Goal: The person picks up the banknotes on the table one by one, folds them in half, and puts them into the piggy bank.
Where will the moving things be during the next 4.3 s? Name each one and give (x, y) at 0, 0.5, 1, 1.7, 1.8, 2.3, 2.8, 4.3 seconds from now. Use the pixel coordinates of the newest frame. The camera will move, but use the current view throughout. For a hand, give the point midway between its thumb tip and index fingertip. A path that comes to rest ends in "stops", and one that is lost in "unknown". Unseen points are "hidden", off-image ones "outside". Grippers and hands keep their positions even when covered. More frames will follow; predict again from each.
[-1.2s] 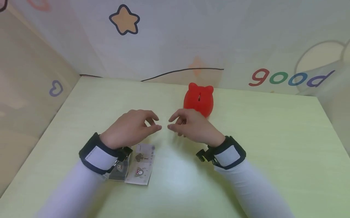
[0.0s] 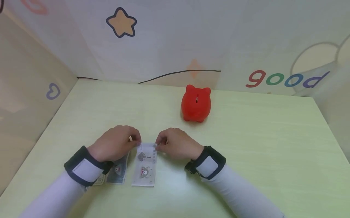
white banknote with cartoon print: (145, 164) (164, 142) (192, 113) (207, 101) (207, 99) (208, 98) (209, 98) (208, 103)
left hand: (144, 141) (159, 125) (183, 102) (194, 97) (194, 96) (192, 95) (193, 97) (191, 99)
right hand: (160, 145) (176, 126) (200, 102) (213, 93) (213, 95) (209, 99) stops

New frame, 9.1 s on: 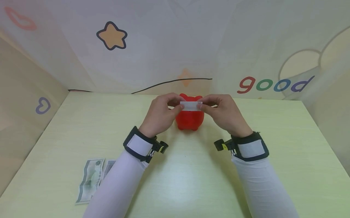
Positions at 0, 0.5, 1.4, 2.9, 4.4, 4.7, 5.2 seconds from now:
left hand: (186, 104) (187, 103) (187, 105) (190, 108) stops

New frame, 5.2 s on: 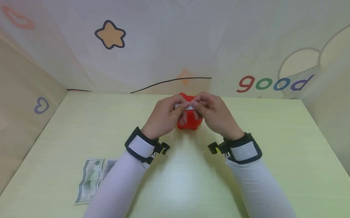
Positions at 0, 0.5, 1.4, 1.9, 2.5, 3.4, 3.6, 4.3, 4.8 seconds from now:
white banknote with cartoon print: (189, 107) (190, 103) (201, 93) (202, 91) (200, 94) (198, 103) (197, 104) (196, 98) (193, 99)
left hand: (191, 109) (189, 105) (187, 98) (194, 105) (194, 107) stops
right hand: (193, 106) (196, 101) (203, 94) (205, 93) (203, 95) (200, 100) (199, 100) (191, 101) (189, 99)

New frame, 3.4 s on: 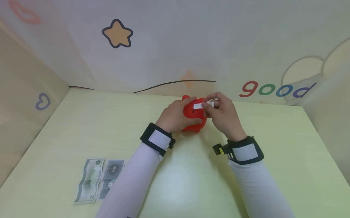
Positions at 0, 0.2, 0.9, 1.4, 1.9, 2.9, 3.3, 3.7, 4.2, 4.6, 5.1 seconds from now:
white banknote with cartoon print: (202, 105) (201, 107) (201, 100) (197, 101) (194, 107) hidden hidden hidden hidden hidden hidden
left hand: (198, 111) (197, 111) (199, 110) (198, 111) (198, 111) (197, 110) (197, 110) (197, 109) (196, 108) (192, 113) (177, 119)
right hand: (204, 102) (203, 102) (195, 103) (194, 102) (196, 101) (195, 108) (195, 108) (194, 108) (195, 107) (191, 105) (176, 113)

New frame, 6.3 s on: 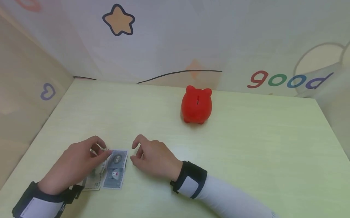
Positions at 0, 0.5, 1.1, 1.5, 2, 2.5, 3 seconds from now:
blue-gray banknote: (115, 169) (115, 169) (117, 166) (119, 163) (125, 158) (154, 134) (186, 120)
left hand: (116, 149) (114, 152) (117, 151) (118, 150) (122, 143) (146, 123) (176, 108)
right hand: (139, 150) (134, 159) (133, 161) (133, 157) (138, 147) (163, 122) (192, 109)

